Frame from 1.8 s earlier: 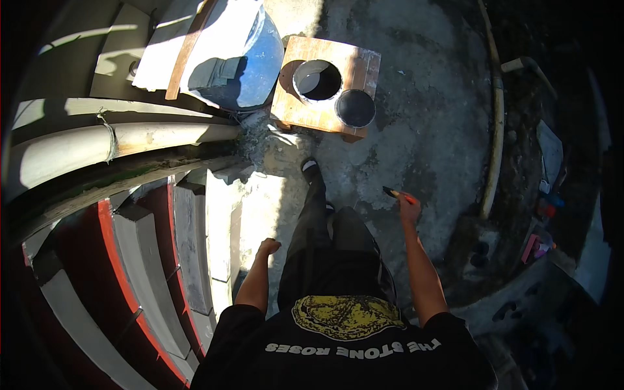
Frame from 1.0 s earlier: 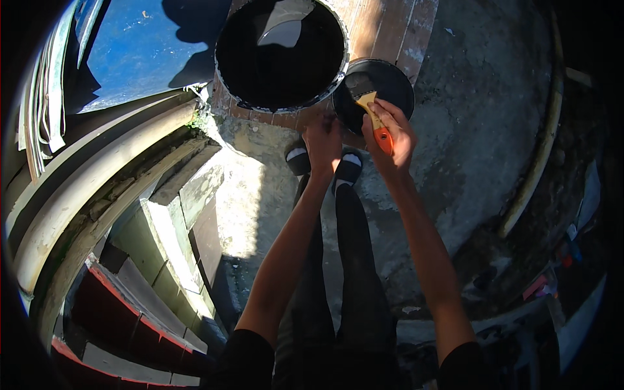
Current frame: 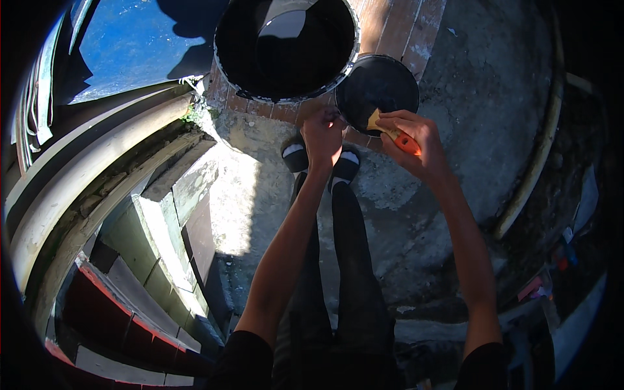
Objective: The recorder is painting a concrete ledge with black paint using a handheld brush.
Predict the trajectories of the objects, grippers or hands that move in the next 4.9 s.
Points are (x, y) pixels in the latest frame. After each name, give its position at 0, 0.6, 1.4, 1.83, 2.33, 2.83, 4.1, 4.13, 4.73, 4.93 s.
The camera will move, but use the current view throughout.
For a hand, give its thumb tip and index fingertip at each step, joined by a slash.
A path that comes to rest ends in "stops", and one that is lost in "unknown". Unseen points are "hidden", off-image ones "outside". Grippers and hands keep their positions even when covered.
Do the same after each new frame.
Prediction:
paintbrush with orange-tipped wooden handle: (386, 129) (400, 138) (408, 140) (424, 100) (401, 104) (411, 122) (418, 144) (421, 145) (389, 229) (314, 276)
small round black paint pot: (377, 95) (378, 95) (377, 96) (379, 96) (379, 96) (379, 97) (382, 99) (383, 99) (376, 107) (376, 107)
left hand: (340, 121)/(338, 112) (341, 120)/(339, 112) (343, 117)/(339, 111) (341, 118)/(336, 111) (339, 117)/(335, 111) (341, 116)/(336, 111) (344, 114)/(339, 111) (345, 114)/(339, 111) (268, 296)/(267, 295) (289, 316)/(290, 315)
right hand: (388, 138)/(384, 121) (404, 148)/(399, 133) (413, 150)/(407, 134) (440, 93)/(435, 89) (411, 96)/(405, 99) (418, 115)/(414, 119) (425, 139)/(420, 138) (430, 141)/(424, 140) (411, 239)/(407, 223) (333, 288)/(327, 264)

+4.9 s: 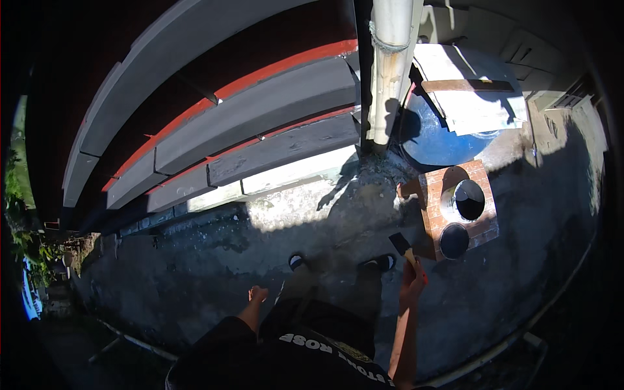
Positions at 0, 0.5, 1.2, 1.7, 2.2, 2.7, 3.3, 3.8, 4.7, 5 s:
paintbrush with orange-tipped wooden handle: (409, 256) (279, 212) (240, 152) (213, 171) (266, 148) (226, 168) (229, 166) (219, 167) (232, 166) (247, 155)
left hand: (266, 289)/(261, 290) (245, 286)/(245, 285) (203, 207)/(191, 196) (204, 203)/(194, 189) stops
right hand: (418, 264)/(417, 257) (288, 216)/(287, 212) (238, 156)/(238, 148) (212, 174)/(209, 168) (268, 148)/(271, 151) (228, 167)/(232, 167) (229, 166)/(232, 165) (219, 167)/(223, 166) (230, 164)/(235, 161) (244, 156)/(246, 153)

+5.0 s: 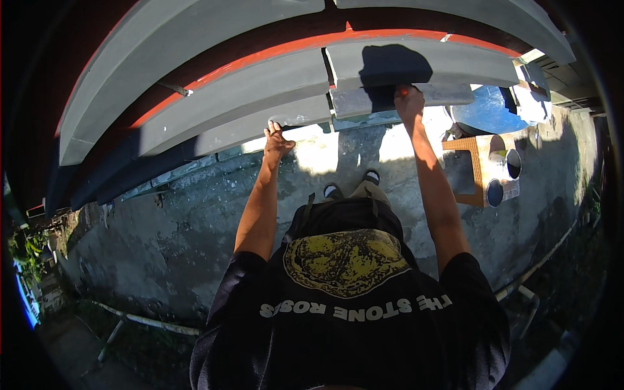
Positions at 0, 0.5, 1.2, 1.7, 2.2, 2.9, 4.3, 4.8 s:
paintbrush with orange-tipped wooden handle: (400, 93) (398, 97) (393, 92) (321, 107) (363, 103) (451, 213) (496, 234) (514, 167)
left hand: (292, 143)/(275, 124) (289, 144)/(272, 122) (287, 145)/(271, 123) (291, 145)/(272, 124) (291, 144)/(275, 121) (283, 148)/(271, 123) (441, 174)/(437, 166) (490, 173)/(488, 166)
right hand: (396, 93)/(396, 90) (394, 93)/(396, 93) (390, 91)/(390, 88) (324, 109)/(324, 106) (361, 107)/(361, 100) (450, 209)/(451, 209) (499, 239)/(495, 239) (513, 174)/(515, 168)

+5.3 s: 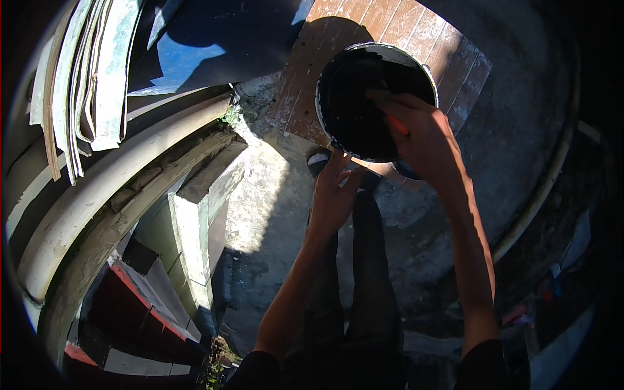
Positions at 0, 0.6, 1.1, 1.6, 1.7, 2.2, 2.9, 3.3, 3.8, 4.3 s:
paintbrush with orange-tipped wooden handle: (382, 105) (369, 123) (376, 119) (403, 107) (414, 107) (442, 136) (423, 155) (395, 127) (371, 109) (430, 136)
small round black paint pot: (408, 168) (408, 168) (408, 168) (408, 168) (408, 168) (420, 153) (425, 145) (406, 163) (410, 157) (422, 148)
left hand: (361, 172)/(347, 141) (362, 180)/(342, 144) (365, 183)/(348, 142) (364, 182)/(346, 146) (363, 183)/(343, 145) (382, 182)/(380, 168) (389, 173)/(391, 163) (392, 176)/(392, 168) (392, 175)/(393, 167) (398, 173)/(397, 164)
right hand: (398, 122)/(383, 101) (378, 132)/(371, 120) (395, 117)/(386, 108) (436, 108)/(429, 95) (449, 114)/(441, 100) (470, 172)/(469, 154) (437, 194)/(442, 182) (417, 139)/(410, 120) (392, 112)/(377, 96) (464, 175)/(461, 159)

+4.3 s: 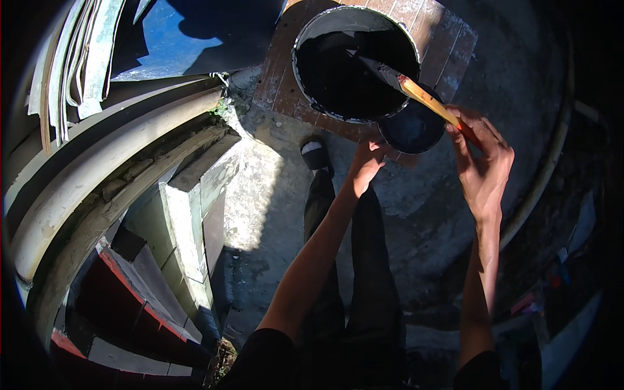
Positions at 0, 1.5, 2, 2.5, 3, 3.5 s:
paintbrush with orange-tipped wooden handle: (413, 91) (468, 141) (439, 170) (432, 173) (435, 175) (429, 179)
small round black paint pot: (412, 120) (423, 122) (426, 122) (427, 122) (429, 124) (430, 127)
left hand: (390, 147)/(389, 140) (388, 146)/(393, 137) (390, 152)/(394, 143) (391, 152)/(395, 145) (396, 158)/(400, 148) (403, 168)/(404, 150)
right hand: (457, 130)/(450, 111) (475, 191)/(481, 167) (455, 210)/(457, 189) (450, 210)/(451, 190) (447, 215)/(450, 192) (438, 214)/(440, 190)

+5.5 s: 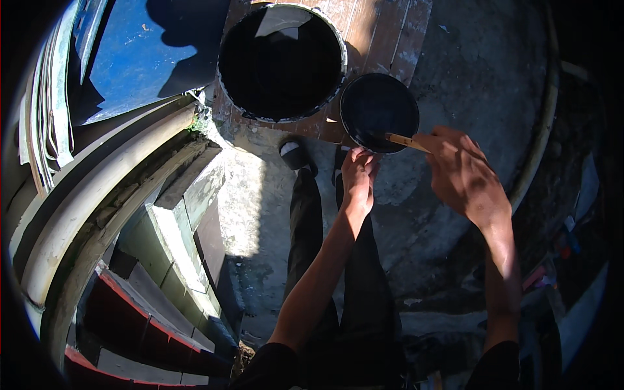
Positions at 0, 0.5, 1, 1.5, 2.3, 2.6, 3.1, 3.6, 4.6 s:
paintbrush with orange-tipped wooden handle: (402, 140) (418, 165) (406, 171) (404, 162) (408, 148) (415, 150) (405, 183) (251, 377) (183, 341)
small round black paint pot: (379, 113) (381, 114) (386, 113) (385, 114) (383, 113) (372, 108) (358, 114) stops
left hand: (361, 154)/(365, 149) (373, 163)/(375, 145) (378, 164)/(381, 149) (381, 162)/(379, 154) (360, 157)/(363, 159) (343, 145)/(351, 146) (283, 255)/(278, 248) (294, 309)/(296, 305) (278, 325)/(279, 319)
right hand: (439, 159)/(423, 141) (435, 194)/(433, 173) (412, 197)/(415, 180) (413, 170)/(419, 167) (422, 161)/(430, 164) (440, 164)/(424, 163) (421, 209)/(408, 203) outside/(281, 364) (186, 343)/(180, 337)

